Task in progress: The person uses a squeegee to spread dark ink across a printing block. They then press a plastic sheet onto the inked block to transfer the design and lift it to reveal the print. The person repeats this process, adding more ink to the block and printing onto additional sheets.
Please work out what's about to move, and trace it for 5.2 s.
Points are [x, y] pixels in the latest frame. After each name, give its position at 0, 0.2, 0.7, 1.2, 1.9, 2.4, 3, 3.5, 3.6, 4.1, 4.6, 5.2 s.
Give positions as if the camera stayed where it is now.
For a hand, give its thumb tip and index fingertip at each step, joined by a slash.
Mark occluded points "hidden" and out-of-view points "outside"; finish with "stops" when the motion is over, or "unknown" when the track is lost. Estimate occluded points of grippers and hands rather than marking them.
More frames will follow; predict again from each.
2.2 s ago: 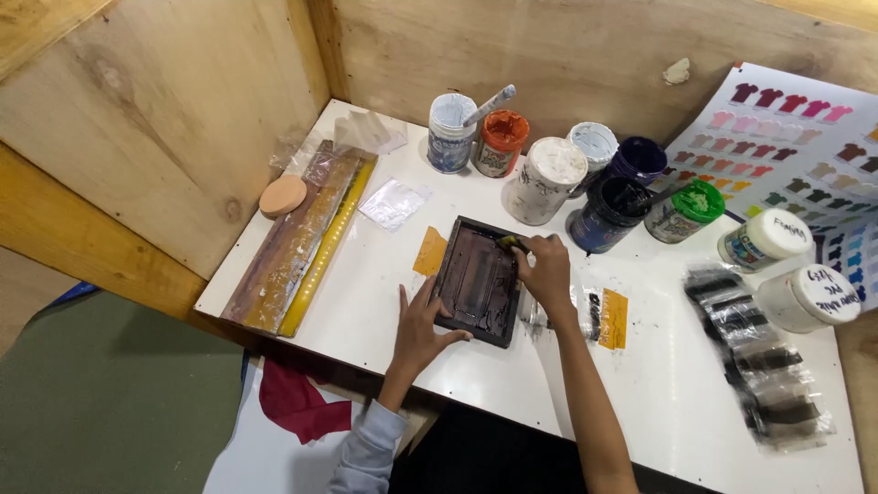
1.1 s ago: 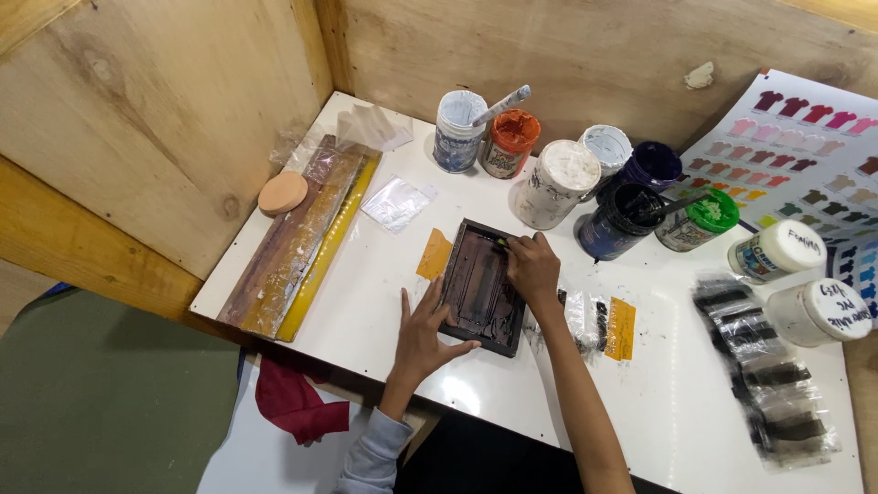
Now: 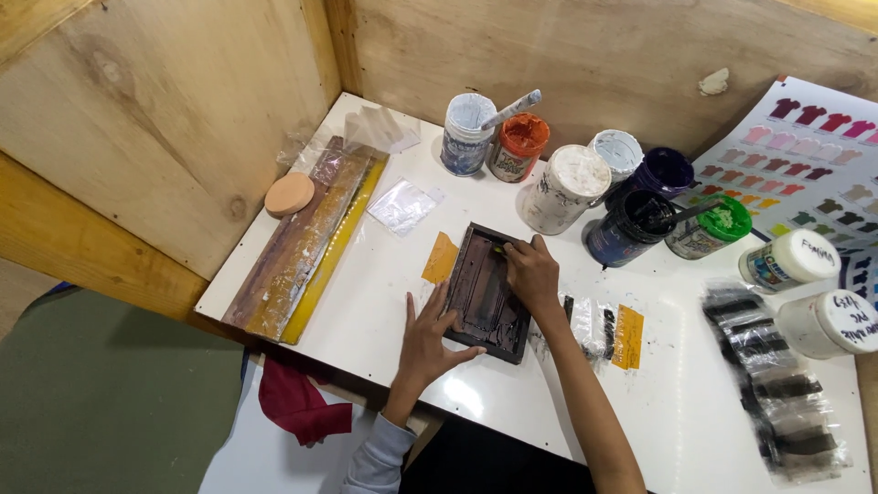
small yellow squeegee: [503, 250] [500, 258] [488, 295] [479, 322] [482, 315] [478, 323] [485, 300] [494, 267] [495, 263] [507, 245] [493, 279] [503, 298]
left hand: [485, 348]/[461, 332] [487, 348]/[463, 332] [488, 348]/[462, 304] [487, 350]/[453, 285] stops
right hand: [510, 253]/[505, 250] [509, 262]/[504, 258] [499, 301]/[491, 299] [491, 330]/[484, 326] [491, 319]/[489, 314] [488, 329]/[486, 321] [493, 306]/[494, 298] [499, 273]/[502, 264] [503, 270]/[504, 263] [509, 246]/[513, 242] [506, 285]/[498, 283] [505, 299]/[505, 295]

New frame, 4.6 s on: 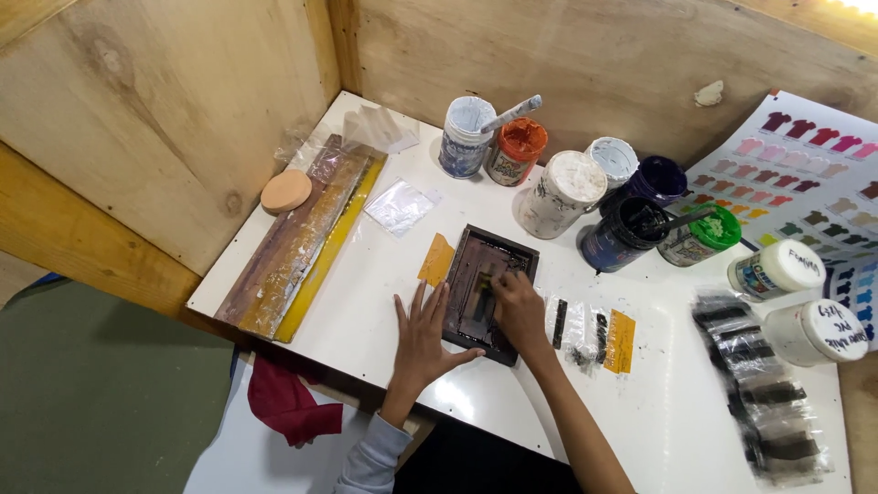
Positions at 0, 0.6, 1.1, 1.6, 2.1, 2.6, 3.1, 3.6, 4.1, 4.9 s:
small black screen-printing frame: [491, 294] [491, 294] [491, 294] [491, 294] [491, 294] [491, 294] [491, 294] [491, 294] [481, 292] [347, 263]
small yellow squeegee: [488, 281] [499, 301] [510, 259] [473, 320] [474, 328] [482, 288] [495, 254] [502, 243] [503, 242] [351, 207]
left hand: [487, 350]/[450, 285] [487, 353]/[449, 288] [487, 350]/[451, 284] [483, 351]/[449, 286] [485, 351]/[448, 285] [487, 350]/[449, 283] [489, 351]/[450, 285] [481, 349]/[456, 316] [473, 347]/[448, 332] [351, 322]/[323, 319]
right hand: [501, 288]/[493, 286] [501, 302]/[500, 298] [519, 263]/[515, 260] [486, 326]/[477, 323] [485, 334]/[482, 327] [489, 291]/[490, 283] [499, 259]/[504, 251] [508, 244]/[513, 229] [616, 314]/[633, 285] [621, 326]/[646, 295]

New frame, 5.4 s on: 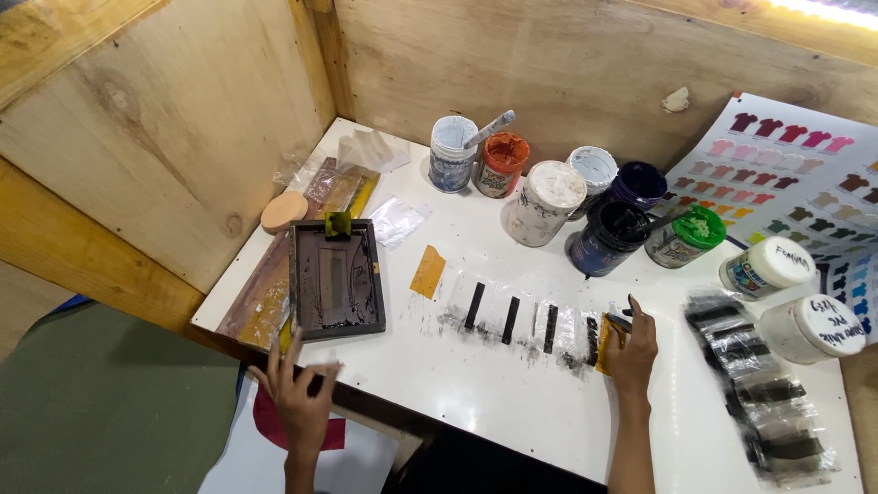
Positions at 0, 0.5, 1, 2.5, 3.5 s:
clear plastic sheet with black printed stripes: [524, 321] [525, 319] [529, 318] [535, 314] [640, 334]
left hand: [339, 366]/[333, 372] [411, 356]/[417, 343] [455, 287]/[452, 281] [467, 284]/[468, 290] [550, 288]/[534, 267]
right hand: [619, 331]/[633, 298] [618, 324]/[631, 295] [608, 321]/[627, 291] [603, 321]/[607, 293] [727, 370]/[741, 362]

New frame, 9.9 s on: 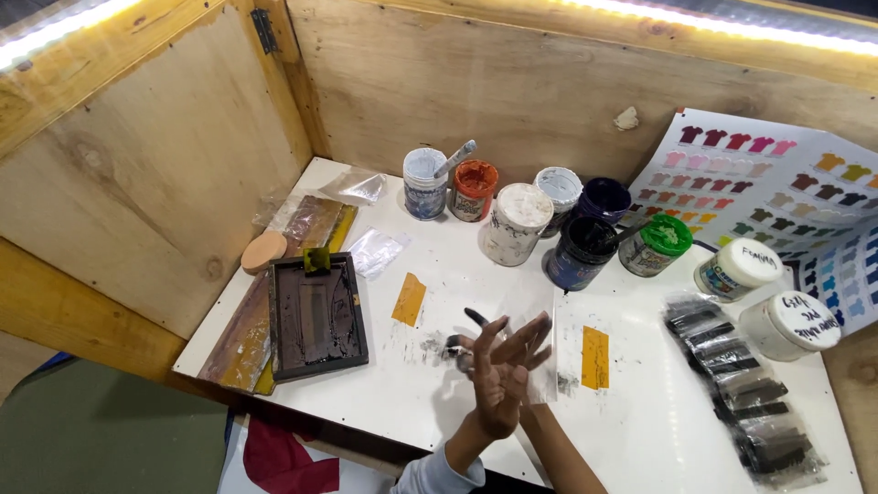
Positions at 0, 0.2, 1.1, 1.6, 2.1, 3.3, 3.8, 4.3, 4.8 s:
small black screen-printing frame: [317, 314] [317, 314] [317, 314] [317, 314] [317, 314] [310, 312] [358, 313] [546, 337] [617, 357]
small yellow squeegee: [317, 259] [317, 259] [317, 259] [317, 259] [317, 259] [317, 259] [358, 253] [559, 284] [637, 306]
blank clear plastic sheet: [528, 343] [516, 343] [491, 331] stops
left hand: [522, 365]/[503, 319] [492, 352]/[484, 322] [429, 316]/[423, 289] [428, 320]/[423, 291] [431, 338]/[422, 310] unknown
right hand: [535, 309]/[537, 302] [529, 309]/[539, 303] [566, 317]/[578, 306] [563, 319]/[576, 308] [567, 316]/[580, 309] [355, 374]/[347, 348] [398, 374]/[405, 353] [576, 412]/[589, 394] [636, 437]/[655, 424]

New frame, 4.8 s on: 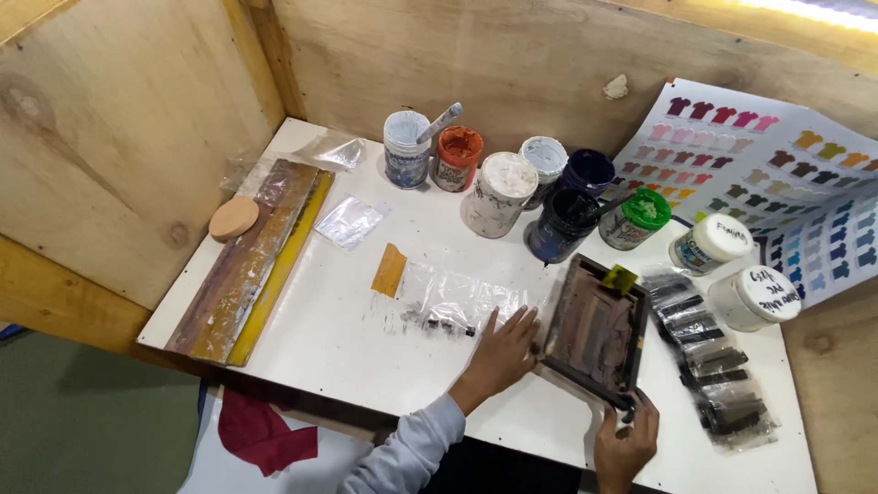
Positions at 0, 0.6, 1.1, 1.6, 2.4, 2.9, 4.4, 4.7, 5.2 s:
small black screen-printing frame: [597, 329] [599, 337] [541, 320] stops
small yellow squeegee: [619, 280] [623, 284] [550, 270] stops
long black ink stick: [612, 204] [612, 204] [612, 204] [612, 204] [612, 204] [607, 199] [642, 239] [655, 243] [658, 305]
left hand: [539, 358]/[538, 321] [517, 336]/[529, 308] [522, 377]/[507, 326] [519, 369]/[505, 321] [547, 379]/[514, 321] [558, 379]/[516, 326] [555, 376]/[514, 326] [554, 377]/[512, 326] [552, 378]/[504, 328]
right hand: [610, 404]/[628, 392] [612, 415]/[629, 405] [570, 393]/[581, 376] [563, 389]/[578, 371] [616, 228]/[644, 214] [604, 197]/[632, 192] [663, 233]/[688, 234] [684, 241]/[711, 242] [714, 313]/[737, 311]

